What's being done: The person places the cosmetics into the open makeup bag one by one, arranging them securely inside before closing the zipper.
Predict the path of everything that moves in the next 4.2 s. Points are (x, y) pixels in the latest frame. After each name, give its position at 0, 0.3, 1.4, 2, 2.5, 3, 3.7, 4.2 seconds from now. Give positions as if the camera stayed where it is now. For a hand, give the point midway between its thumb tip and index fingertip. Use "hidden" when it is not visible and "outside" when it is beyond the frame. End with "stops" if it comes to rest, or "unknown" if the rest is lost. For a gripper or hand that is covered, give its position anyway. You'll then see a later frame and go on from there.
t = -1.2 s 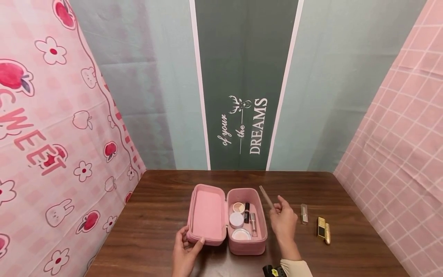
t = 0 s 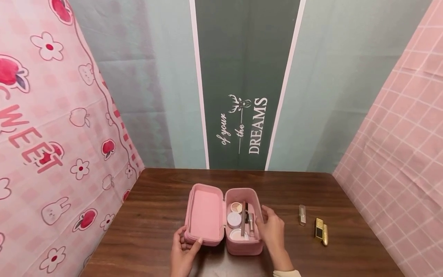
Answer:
clear-capped lip gloss tube: (302, 215) (302, 215) (302, 215) (302, 215) (302, 213) (300, 215) (287, 215) (277, 212)
right hand: (266, 215) (269, 216) (310, 209) (309, 220) (309, 216) (307, 219) (296, 219) (285, 214)

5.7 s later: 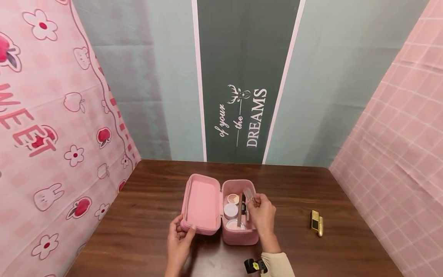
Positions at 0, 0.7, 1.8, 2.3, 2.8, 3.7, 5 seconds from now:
clear-capped lip gloss tube: (251, 198) (251, 213) stops
right hand: (258, 201) (260, 207) (286, 222) (309, 216) (327, 217) (332, 226) (329, 224)

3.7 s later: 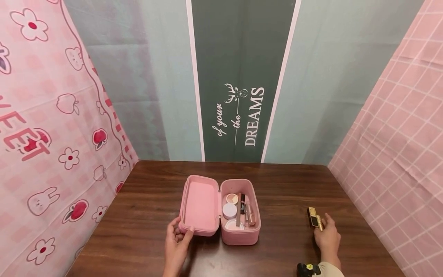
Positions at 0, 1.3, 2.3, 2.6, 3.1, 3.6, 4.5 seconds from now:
round gold lipstick tube: (320, 223) (316, 222) (289, 209) (282, 207) (273, 206) (261, 202) (244, 212)
right hand: (331, 225) (328, 223) (300, 208) (293, 205) (284, 204) (270, 200) (256, 197)

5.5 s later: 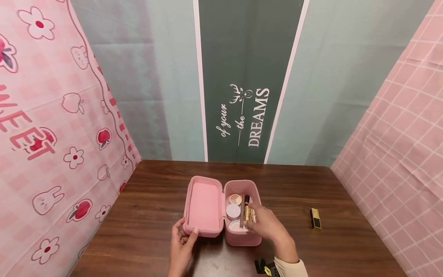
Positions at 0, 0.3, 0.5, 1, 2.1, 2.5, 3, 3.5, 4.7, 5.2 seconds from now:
right hand: (250, 217) (258, 218) (266, 219) (285, 217) (328, 215) (331, 219) (326, 223) (326, 221) (332, 217) (325, 216)

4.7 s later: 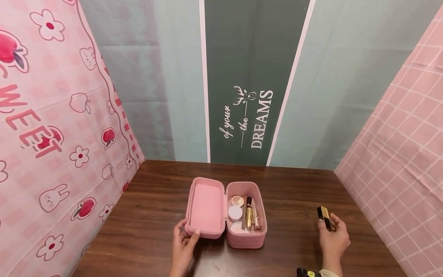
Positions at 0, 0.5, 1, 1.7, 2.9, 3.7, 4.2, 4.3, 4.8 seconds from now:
square black and gold lipstick: (325, 218) (316, 218) (303, 217) (286, 210) (260, 203) (237, 226) stops
left hand: (195, 227) (195, 227) (195, 226) (196, 223) (196, 226) (196, 227) (203, 233) stops
right hand: (335, 221) (328, 219) (313, 218) (294, 210) (267, 202) (264, 211) (265, 226) stops

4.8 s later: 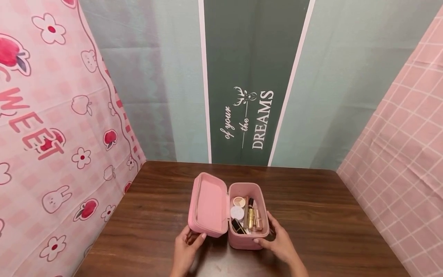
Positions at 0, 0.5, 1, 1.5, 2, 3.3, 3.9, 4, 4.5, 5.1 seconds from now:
pink makeup case with handle: (230, 212) (233, 210) (237, 210) (239, 208) (239, 203) (243, 208) stops
left hand: (206, 232) (211, 224) (220, 220) (222, 219) (231, 218) (239, 225) (227, 210) (226, 211) (225, 219) (220, 225)
right hand: (266, 229) (266, 229) (266, 229) (265, 228) (260, 224) (258, 194) (241, 197) (239, 197) (236, 202) (238, 197)

